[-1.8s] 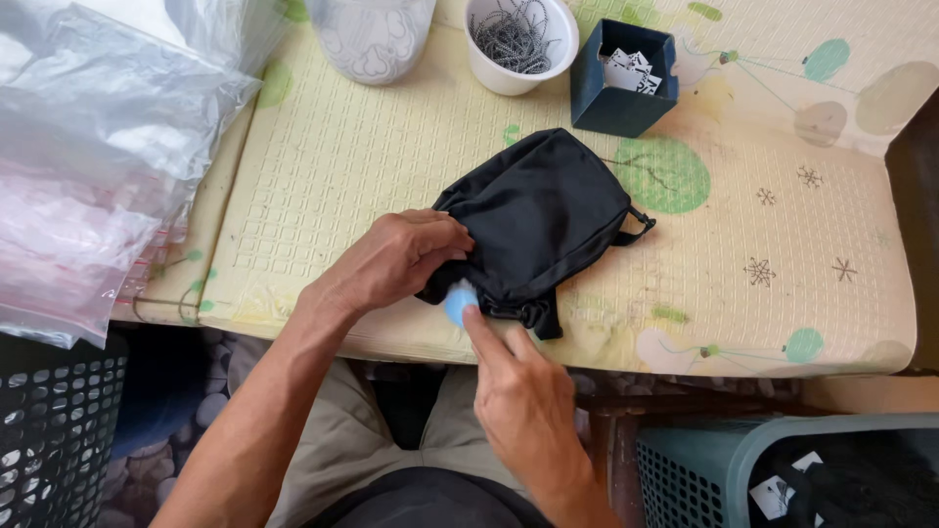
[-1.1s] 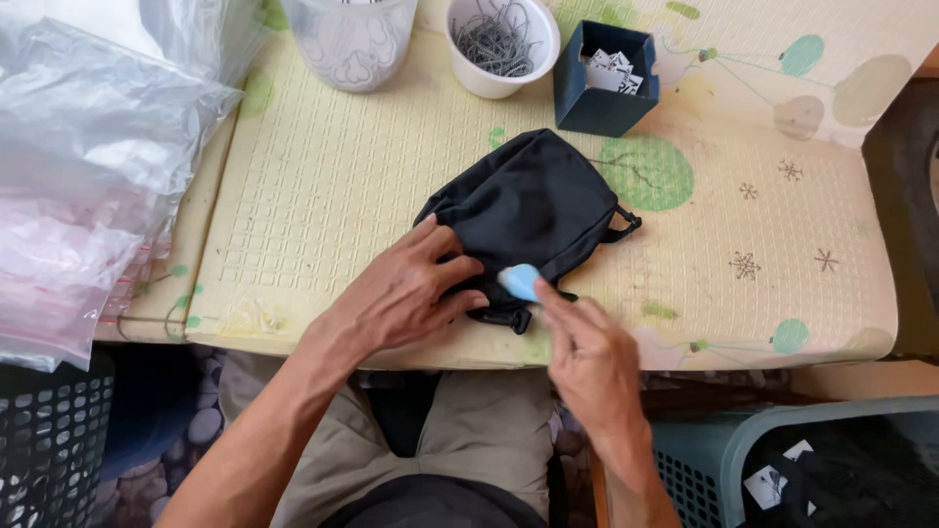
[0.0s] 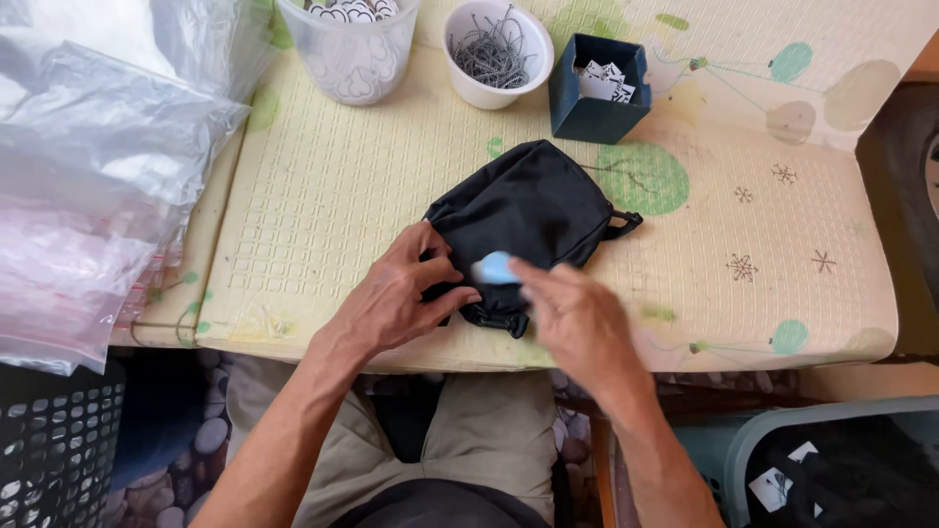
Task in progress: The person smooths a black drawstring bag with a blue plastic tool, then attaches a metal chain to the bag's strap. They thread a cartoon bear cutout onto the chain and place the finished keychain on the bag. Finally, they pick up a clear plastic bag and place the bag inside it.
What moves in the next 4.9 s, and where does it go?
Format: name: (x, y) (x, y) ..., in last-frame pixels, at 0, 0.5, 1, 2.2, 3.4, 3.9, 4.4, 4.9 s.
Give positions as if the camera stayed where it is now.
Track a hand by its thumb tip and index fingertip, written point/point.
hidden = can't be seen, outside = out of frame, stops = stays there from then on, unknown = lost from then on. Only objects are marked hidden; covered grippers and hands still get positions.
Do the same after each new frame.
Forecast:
black fabric bag with straps and printed patch: (518, 229) (517, 232) (520, 232) (514, 236) (490, 251) (487, 255) (509, 194) (467, 238)
small light blue plastic brush: (519, 276) (618, 197) (513, 207) (650, 252) (607, 190) (578, 238) (657, 237) (663, 276)
left hand: (473, 294)/(456, 281) (483, 293)/(462, 282) (502, 302)/(465, 279) (481, 307)/(453, 259) (521, 183)/(507, 202) (552, 234)/(530, 214) (510, 116)/(522, 106) (525, 332)/(510, 321)
right hand: (531, 297)/(503, 273) (615, 204)/(621, 188) (507, 215)/(500, 203) (644, 268)/(644, 245) (615, 199)/(603, 167) (584, 246)/(571, 222) (645, 251)/(635, 242) (667, 304)/(663, 269)

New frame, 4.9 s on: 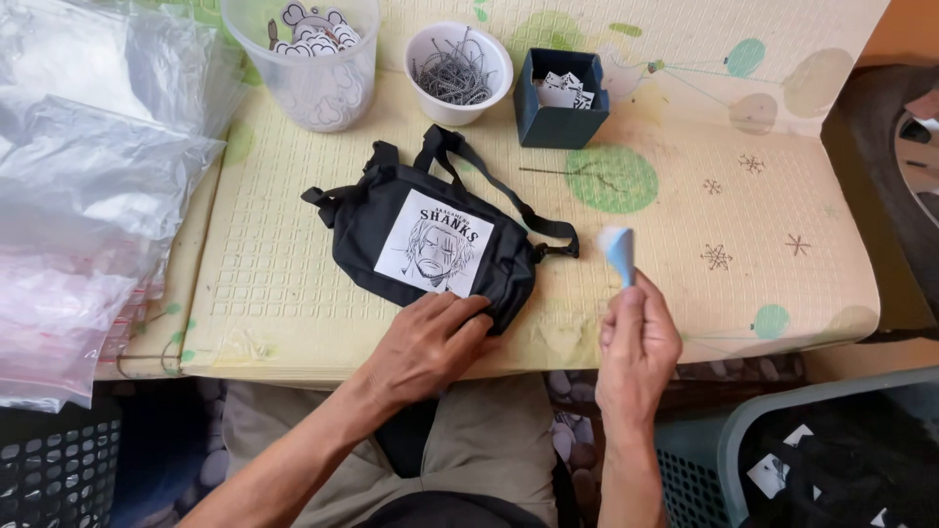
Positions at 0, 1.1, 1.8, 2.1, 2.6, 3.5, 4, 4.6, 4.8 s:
small light blue plastic brush: (625, 268) (537, 254) (557, 263) (569, 265) (553, 285) (562, 279) (532, 300) (544, 243) (461, 263)
left hand: (496, 333)/(481, 323) (480, 321)/(492, 309) (482, 324)/(487, 315) (482, 326)/(487, 314) (502, 329)/(492, 311) (502, 336)/(496, 313) (503, 335)/(494, 315) (504, 335)/(497, 312) (496, 331)/(484, 310)
right hand: (630, 295)/(626, 261) (544, 267)/(532, 241) (559, 274)/(553, 247) (572, 274)/(565, 244) (561, 304)/(557, 267) (556, 309)/(556, 272) (528, 316)/(525, 282) (543, 256)/(542, 226) (463, 269)/(451, 240)

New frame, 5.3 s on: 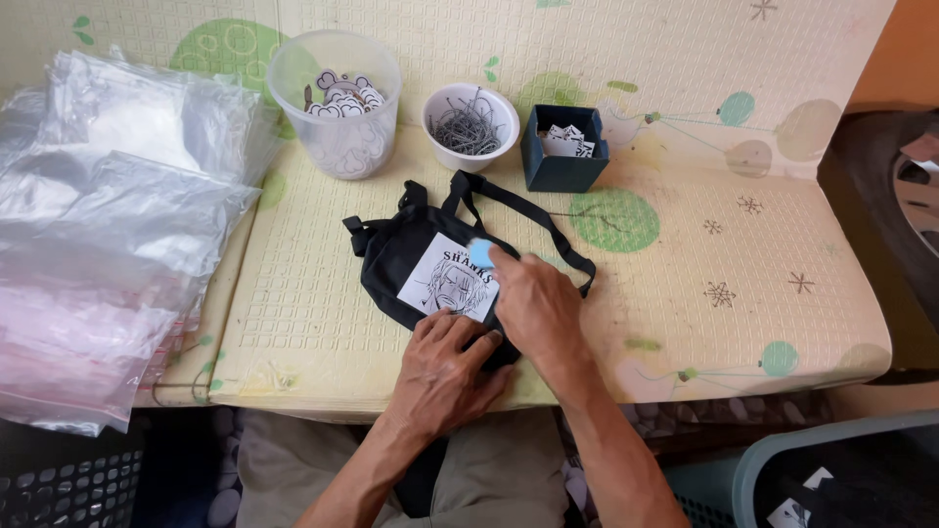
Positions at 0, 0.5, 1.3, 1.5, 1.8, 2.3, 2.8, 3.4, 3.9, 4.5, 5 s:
black fabric bag with straps and printed patch: (448, 282) (448, 282) (451, 281) (455, 284) (453, 284) (441, 291) (432, 302) (434, 303) (458, 275) stops
small light blue plastic brush: (496, 267) (499, 253) (501, 335) (583, 277) (535, 341) (579, 324) (637, 293) (622, 275) (610, 290) (567, 302) (575, 301)
left hand: (510, 363)/(497, 338) (500, 368)/(497, 341) (501, 370)/(496, 347) (504, 370)/(494, 350) (507, 365)/(496, 341) (469, 377)/(460, 381) (448, 335)/(441, 329) (509, 318)/(505, 310) (491, 327)/(487, 308) (464, 297)/(477, 289) (466, 295)/(479, 286)
right hand: (497, 274)/(492, 248) (504, 260)/(496, 237) (502, 346)/(489, 317) (576, 293)/(574, 264) (535, 354)/(527, 323) (582, 338)/(582, 307) (641, 304)/(641, 283) (574, 281)/(597, 264) (619, 307)/(617, 295) (575, 311)/(569, 304) (468, 343)/(464, 337)

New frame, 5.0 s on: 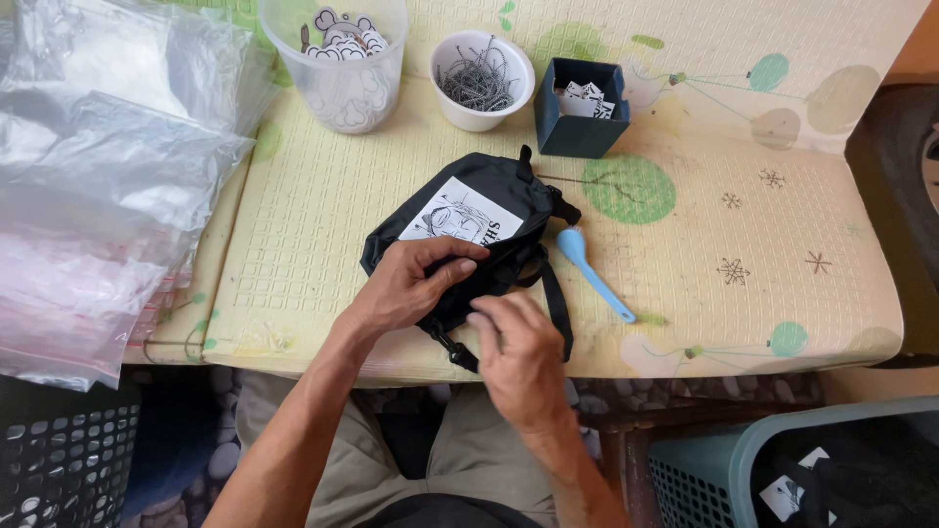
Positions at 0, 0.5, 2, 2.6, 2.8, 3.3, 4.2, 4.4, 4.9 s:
small light blue plastic brush: (593, 274) (593, 274) (593, 274) (593, 274) (592, 269) (533, 273) (495, 284) (462, 309) (569, 288)
left hand: (472, 262)/(486, 252) (466, 259)/(480, 248) (476, 262)/(493, 235) (474, 286)/(476, 281) (472, 282)/(475, 281) (473, 280)/(473, 278) (482, 291)/(470, 283) (485, 285)/(477, 284) (473, 271)/(473, 271)
right hand: (472, 312)/(468, 305) (426, 327)/(440, 318) (454, 326)/(456, 332) (544, 278)/(546, 274) (593, 285)/(606, 267) (513, 279)/(522, 279) (492, 302)/(495, 311) (458, 328)/(466, 334) (516, 312)/(562, 319)

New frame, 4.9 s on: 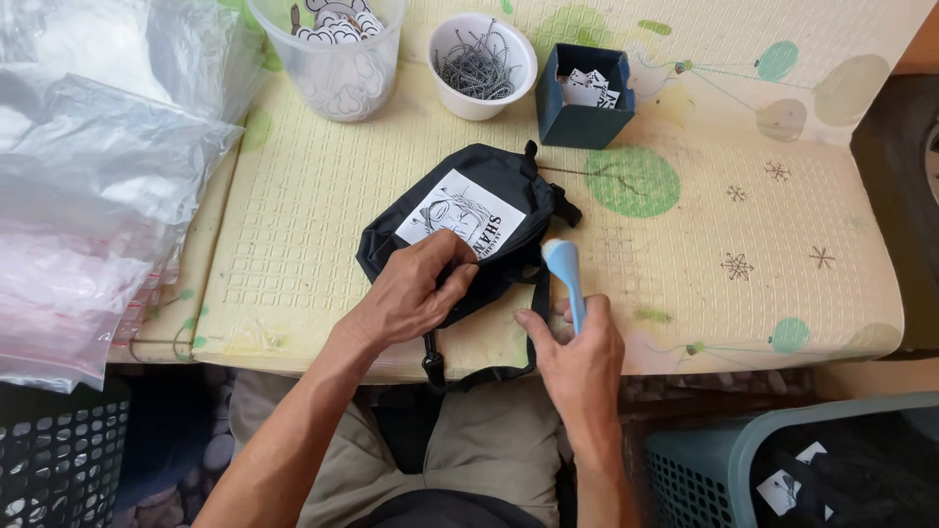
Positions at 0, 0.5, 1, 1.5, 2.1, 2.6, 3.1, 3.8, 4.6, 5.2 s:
small light blue plastic brush: (572, 285) (533, 260) (599, 282) (512, 294) (561, 290) (516, 269) (516, 268) (520, 284) (538, 285) (545, 316)
left hand: (473, 268)/(473, 267) (470, 268)/(464, 266) (472, 275)/(467, 271) (480, 277)/(471, 278) (474, 273)/(469, 273) (477, 276)/(469, 277) (472, 276)/(462, 277) (478, 277)/(469, 280) (479, 320)/(474, 308) (460, 270)/(455, 268)
right hand: (517, 308)/(563, 315) (498, 274)/(516, 299) (563, 302)/(583, 316) (523, 302)/(523, 306) (576, 300)/(573, 304) (514, 280)/(518, 295) (508, 280)/(523, 258) (521, 284)/(515, 287) (529, 277)/(528, 272) (545, 327)/(540, 323)

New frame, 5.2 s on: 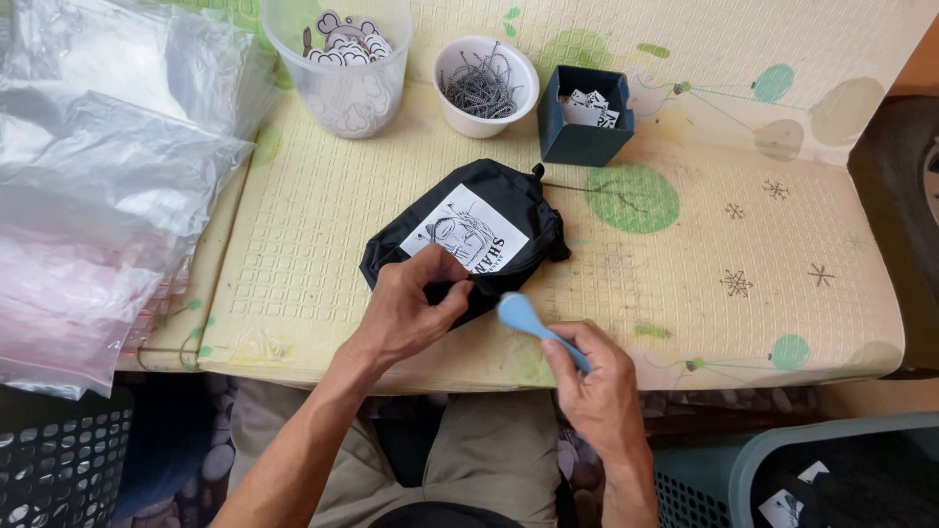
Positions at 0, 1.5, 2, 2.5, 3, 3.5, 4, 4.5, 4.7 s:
small light blue plastic brush: (546, 333) (583, 249) (569, 255) (505, 291) (538, 247) (554, 226) (551, 249) (544, 261) (535, 266)
left hand: (463, 285)/(459, 284) (452, 278)/(444, 272) (462, 280)/(453, 277) (460, 284)/(453, 280) (473, 295)/(479, 287) (475, 293)/(479, 289) (468, 290)/(480, 280) stops
right hand: (546, 344)/(541, 340) (557, 276)/(569, 263) (551, 275)/(565, 270) (504, 295)/(509, 294) (555, 256)/(550, 252) (567, 233)/(557, 226) (552, 259)/(552, 252) (525, 289)/(546, 263) (520, 292)/(541, 268)

